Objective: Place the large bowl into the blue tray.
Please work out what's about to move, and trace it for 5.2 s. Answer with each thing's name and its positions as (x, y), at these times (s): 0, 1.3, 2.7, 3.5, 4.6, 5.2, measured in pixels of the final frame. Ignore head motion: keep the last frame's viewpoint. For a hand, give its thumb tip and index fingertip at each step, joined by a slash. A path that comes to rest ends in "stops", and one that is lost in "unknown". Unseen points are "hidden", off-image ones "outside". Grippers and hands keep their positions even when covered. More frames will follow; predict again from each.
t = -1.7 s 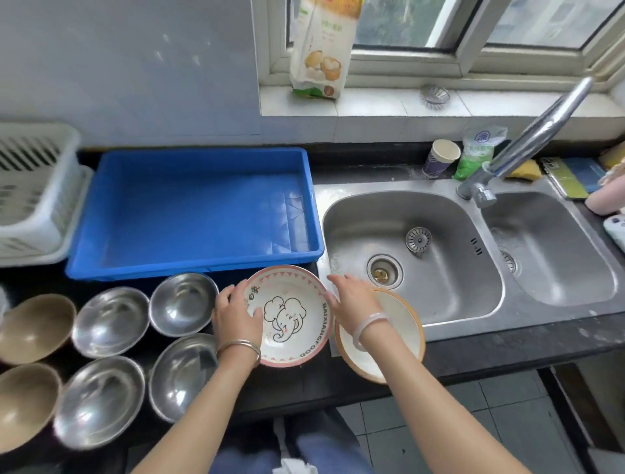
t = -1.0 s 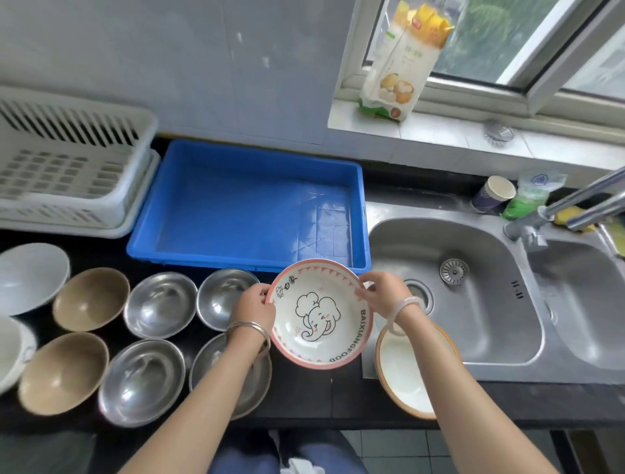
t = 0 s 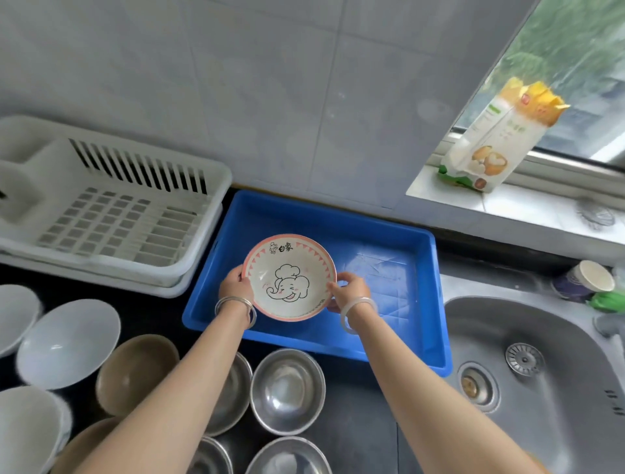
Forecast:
pink-rimmed elephant bowl: (289, 278) (268, 240) (272, 259) stops
orange-rimmed large bowl: outside outside outside (321, 268) (273, 233) (273, 235)
left hand: (249, 276)/(257, 266) (243, 261)/(249, 262) (469, 464)/(475, 447) (277, 270)/(281, 264) (240, 242)/(238, 225) (255, 362)/(255, 352)
right hand: (329, 284)/(329, 279) (301, 260)/(304, 257) outside (364, 273)/(360, 254) (308, 239)/(310, 228) (334, 334)/(324, 335)

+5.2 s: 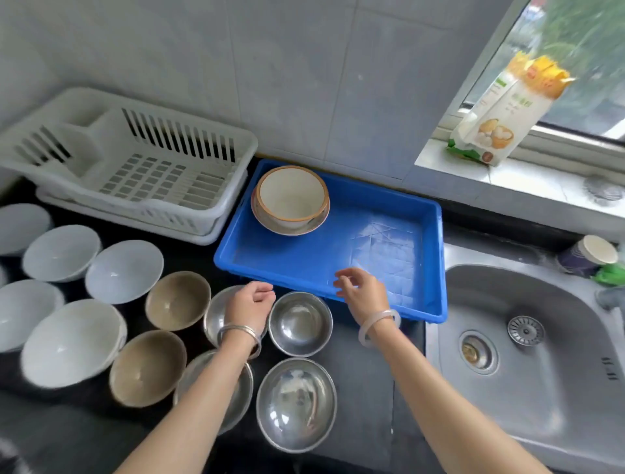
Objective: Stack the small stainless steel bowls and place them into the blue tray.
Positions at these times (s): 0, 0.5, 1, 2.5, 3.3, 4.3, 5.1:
small stainless steel bowl: (301, 324) (301, 325) (337, 331) (355, 291) (363, 238) (360, 208) (362, 212)
small stainless steel bowl: (296, 405) (299, 404) (317, 382) (350, 329) (357, 265) (355, 234) (361, 232)
left hand: (273, 295)/(273, 289) (273, 367)/(286, 359) (293, 348)/(294, 340) (324, 282)/(324, 278) (338, 240)/(336, 236) (340, 217)/(341, 220) (322, 255)/(319, 251)
right hand: (342, 278)/(333, 278) (329, 332)/(324, 334) (369, 338)/(360, 338) (388, 288)/(384, 290) (386, 246)/(382, 242) (378, 222)/(378, 223) (361, 246)/(351, 248)

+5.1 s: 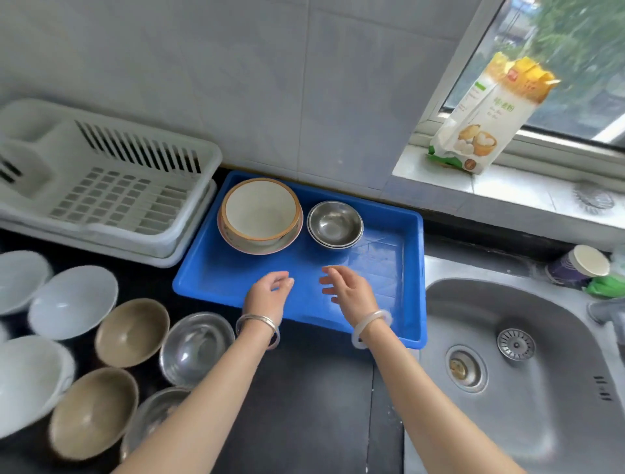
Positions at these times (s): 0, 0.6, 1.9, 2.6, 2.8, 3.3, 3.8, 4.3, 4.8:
small stainless steel bowl: (196, 349) (200, 349) (241, 378) (256, 343) (283, 291) (337, 219) stops
small stainless steel bowl: (154, 420) (154, 420) (226, 436) (246, 398) (274, 338) (335, 240) (339, 231) (338, 233) hidden
left hand: (289, 279)/(287, 273) (162, 394)/(169, 375) (204, 366)/(210, 358) (217, 336)/(223, 334) (245, 288)/(247, 291) (313, 227)/(309, 215) (320, 223)/(315, 214) (324, 235)/(306, 212) (294, 265)/(288, 250)
right hand: (329, 269)/(320, 271) (230, 349)/(230, 344) (269, 363)/(267, 365) (288, 332)/(282, 331) (316, 280)/(309, 283) (365, 218)/(358, 217) (366, 219)/(357, 222) (359, 225)/(361, 217) (351, 246)/(343, 246)

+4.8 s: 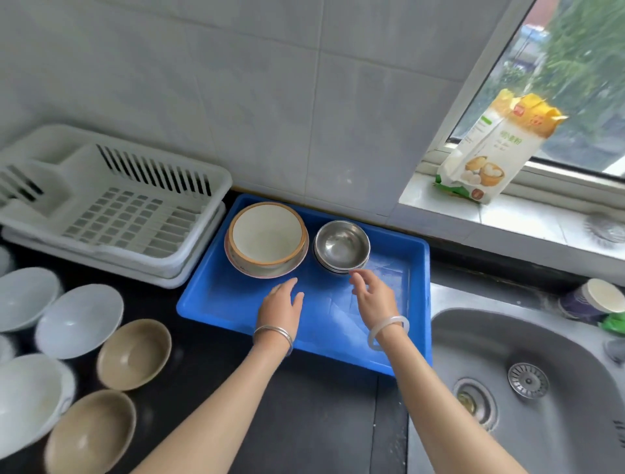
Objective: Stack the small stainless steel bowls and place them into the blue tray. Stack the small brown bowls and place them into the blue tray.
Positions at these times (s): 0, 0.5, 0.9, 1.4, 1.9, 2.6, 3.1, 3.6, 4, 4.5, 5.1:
small brown bowl: (134, 354) (134, 354) (134, 354) (142, 389) (154, 415) (211, 329) (356, 291) (383, 284) (390, 266) (391, 261) (394, 259)
small brown bowl: (90, 433) (90, 433) (116, 424) (175, 422) (185, 433) hidden hidden hidden hidden hidden hidden
left hand: (298, 291)/(293, 276) (133, 418)/(122, 390) outside/(32, 450) (113, 443)/(113, 415) (125, 440)/(129, 423) (177, 342)/(184, 337) (330, 293)/(331, 286) (365, 297)/(362, 285) (377, 282)/(379, 272) (377, 279)/(382, 269) (324, 301)/(322, 288)
right hand: (355, 274)/(347, 273) (198, 351)/(200, 345) (163, 354)/(169, 344) (179, 364)/(175, 362) (184, 387)/(185, 380) (248, 315)/(241, 313) (386, 297)/(377, 296) (401, 308)/(394, 299) (399, 289)/(400, 282) (403, 282)/(401, 277) (360, 298)/(353, 293)

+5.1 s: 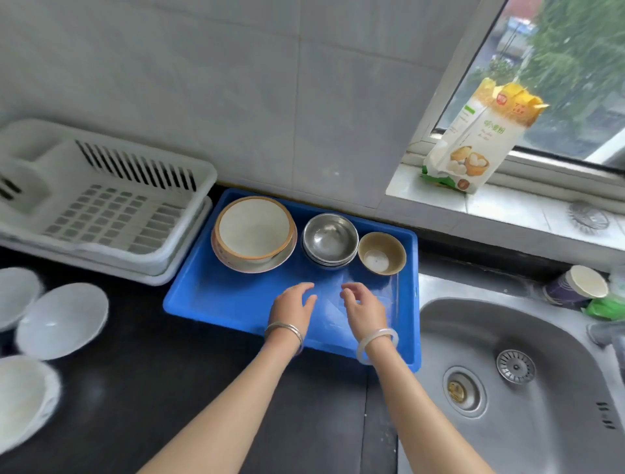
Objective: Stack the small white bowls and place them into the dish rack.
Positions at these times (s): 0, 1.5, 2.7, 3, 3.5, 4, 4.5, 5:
small bluish-white bowl: (62, 321) (21, 346) outside outside (46, 188) (84, 181) (89, 181) (73, 178)
patterned white bowl: (25, 401) (18, 408) hidden hidden (85, 218) (110, 207) (112, 208) (97, 203)
left hand: (312, 294)/(310, 281) outside outside outside outside (50, 202)/(61, 188) (56, 201)/(65, 190) (35, 191)/(52, 189)
right hand: (347, 290)/(341, 285) (60, 344)/(57, 329) (31, 389)/(37, 371) (40, 351)/(41, 334) (87, 185)/(83, 180) (111, 180)/(117, 177) (113, 174)/(120, 177) (104, 170)/(114, 176)

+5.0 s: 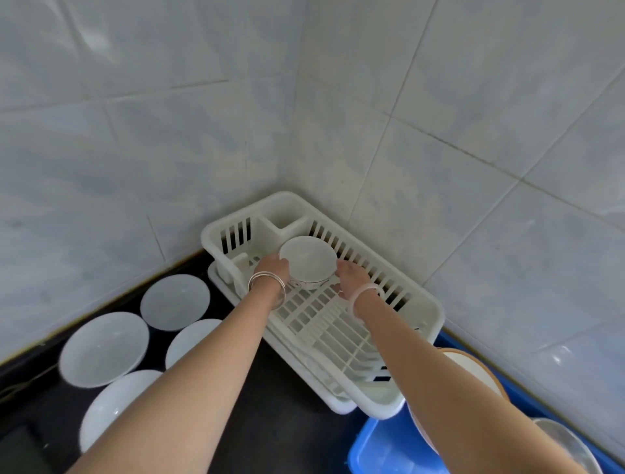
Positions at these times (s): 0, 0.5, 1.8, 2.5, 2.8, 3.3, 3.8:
small white bowl: (190, 341) (190, 341) (130, 402) (138, 415) (140, 416) (280, 298) (362, 304)
small white bowl: (112, 406) (112, 406) (129, 451) (143, 459) (146, 459) (287, 335) (364, 332)
left hand: (282, 263)/(286, 260) (205, 362)/(201, 335) (70, 452)/(90, 430) (95, 451)/(93, 428) (97, 444)/(97, 421) (243, 306)/(243, 287) (334, 312)/(339, 299)
right hand: (336, 263)/(332, 264) (259, 330)/(254, 340) (168, 389)/(162, 386) (173, 405)/(172, 384) (176, 408)/(176, 380) (315, 305)/(312, 281) (382, 282)/(381, 297)

